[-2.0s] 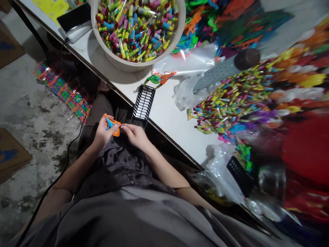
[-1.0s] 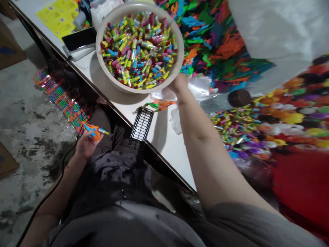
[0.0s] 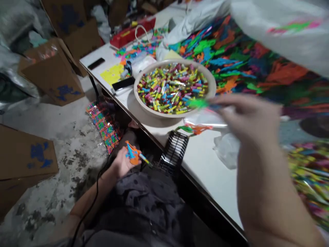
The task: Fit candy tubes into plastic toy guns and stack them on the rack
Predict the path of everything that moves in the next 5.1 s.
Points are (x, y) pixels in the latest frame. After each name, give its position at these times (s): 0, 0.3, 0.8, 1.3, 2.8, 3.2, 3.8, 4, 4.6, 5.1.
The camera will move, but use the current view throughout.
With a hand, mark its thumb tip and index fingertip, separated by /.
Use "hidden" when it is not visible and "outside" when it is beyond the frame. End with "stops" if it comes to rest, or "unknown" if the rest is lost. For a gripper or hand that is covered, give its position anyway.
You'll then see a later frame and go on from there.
orange and blue toy gun: (133, 154) (140, 166) (133, 155) (131, 154) (131, 154) (129, 153) (142, 153) (147, 161) (142, 158) (144, 163)
green and blue toy gun: (199, 104) (133, 158) (129, 148) (128, 147) (127, 148) (124, 147) (135, 148) (144, 156) (155, 156) (148, 159)
blue and yellow candy tube: (144, 159) (149, 176) (139, 159) (138, 158) (138, 158) (138, 157) (149, 165) (145, 172) (141, 169) (143, 170)
yellow candy tube with red cap: hidden hidden hidden hidden hidden hidden (155, 157) (164, 158) (175, 158) (153, 156)
left hand: (126, 146)/(134, 148) (138, 161)/(141, 158) (132, 151)/(132, 151) (132, 150)/(132, 149) (130, 151)/(131, 148) (129, 150)/(129, 146) (144, 154)/(141, 151) (149, 163)/(147, 157) (145, 159)/(143, 153) (152, 167)/(148, 155)
right hand: (212, 109)/(206, 104) (141, 160)/(135, 160) (187, 128)/(194, 115) (185, 122)/(188, 120) (169, 102)/(166, 101) unknown

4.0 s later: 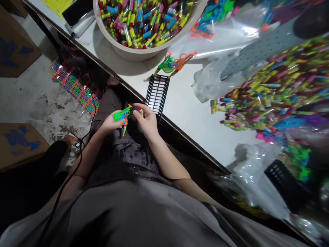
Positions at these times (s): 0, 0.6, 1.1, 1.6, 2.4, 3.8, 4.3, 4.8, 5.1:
orange and blue toy gun: (124, 119) (120, 118) (123, 122) (119, 114) (119, 113) (118, 109) (121, 110) (142, 114) (150, 87)
green and blue toy gun: (121, 115) (131, 111) (125, 117) (125, 116) (126, 118) (193, 78) (185, 69) (167, 61) (165, 62)
blue and yellow candy tube: (124, 130) (120, 128) (122, 128) (124, 128) (123, 130) (120, 124) (124, 126) (129, 114) hidden
yellow candy tube with red cap: (140, 111) (149, 107) (128, 112) (137, 112) (135, 114) (176, 80) (169, 72) (172, 71) (171, 73)
left hand: (127, 120)/(124, 115) (122, 118)/(120, 112) (129, 123)/(125, 113) (122, 116)/(118, 114) (121, 116)/(116, 114) (120, 116)/(116, 111) (129, 121)/(127, 120) (132, 118)/(137, 113) (141, 97)/(140, 90)
right hand: (132, 112)/(132, 107) (138, 107)/(143, 109) (119, 112)/(126, 112) (134, 113)/(137, 112) (131, 116)/(135, 116) (174, 80)/(177, 79) (170, 72)/(172, 73) (166, 74)/(170, 72) (166, 74)/(170, 72)

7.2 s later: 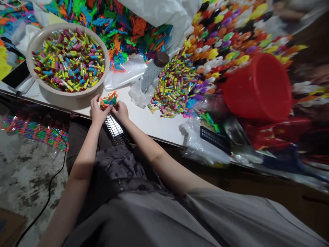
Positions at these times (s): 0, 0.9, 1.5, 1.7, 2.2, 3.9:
orange and blue toy gun: (107, 104) (107, 106) (108, 106) (109, 107) (110, 111) (109, 101)
green and blue toy gun: (109, 101) (110, 103) (112, 103) (112, 104) (112, 107) (112, 99)
left hand: (111, 106)/(101, 97) (107, 113)/(99, 107) (103, 112)/(101, 112) (104, 112)/(101, 113) (103, 116)/(102, 116) outside
right hand: (113, 107)/(116, 108) (113, 109)/(117, 109) (113, 111)/(115, 111) (114, 112)/(116, 112) (112, 116)/(114, 115) (120, 99)/(118, 101)

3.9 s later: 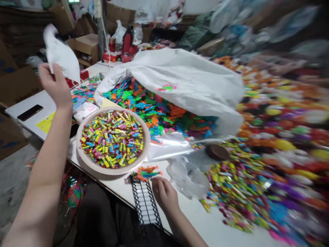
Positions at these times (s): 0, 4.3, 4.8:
left hand: (55, 70)/(59, 76) (97, 213)/(105, 209) (101, 216)/(105, 205)

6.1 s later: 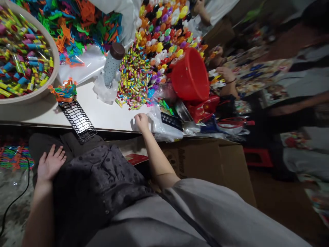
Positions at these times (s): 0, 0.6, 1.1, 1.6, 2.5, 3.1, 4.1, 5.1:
left hand: (46, 150)/(55, 145) (48, 150)/(56, 145) (46, 155)/(54, 150) (43, 158)/(50, 153) (46, 153)/(55, 147) (44, 154)/(54, 147) (43, 156)/(54, 150) (41, 157)/(54, 149)
right hand: (139, 117)/(136, 118) (136, 115)/(142, 111) (142, 107)/(147, 105) (136, 105)/(141, 102) unknown

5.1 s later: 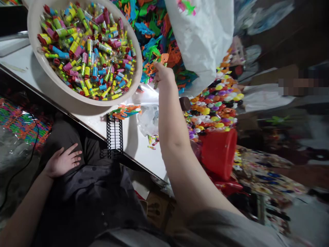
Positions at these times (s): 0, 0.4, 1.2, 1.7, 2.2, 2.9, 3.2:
orange and green toy gun: (161, 62) (169, 90) (132, 148) (101, 172) (94, 174) (92, 173) (91, 173)
small blue and orange toy gun: (151, 69) (153, 101) (141, 153) (138, 154) stops
pair of yellow-green candy tubes: hidden (162, 115) (127, 157) (115, 185) (116, 174) (116, 173) (113, 175)
left hand: (66, 147)/(77, 144) (67, 150)/(77, 146) (100, 173)/(97, 155) (104, 175)/(103, 167) (102, 179)/(94, 164) (99, 176)/(93, 167) (99, 175)/(90, 167)
right hand: (159, 62)/(158, 68) (162, 91)/(167, 99) (128, 153)/(128, 144) (111, 175)/(105, 172) (116, 170)/(110, 157) (112, 175)/(107, 167) (110, 178)/(102, 169)

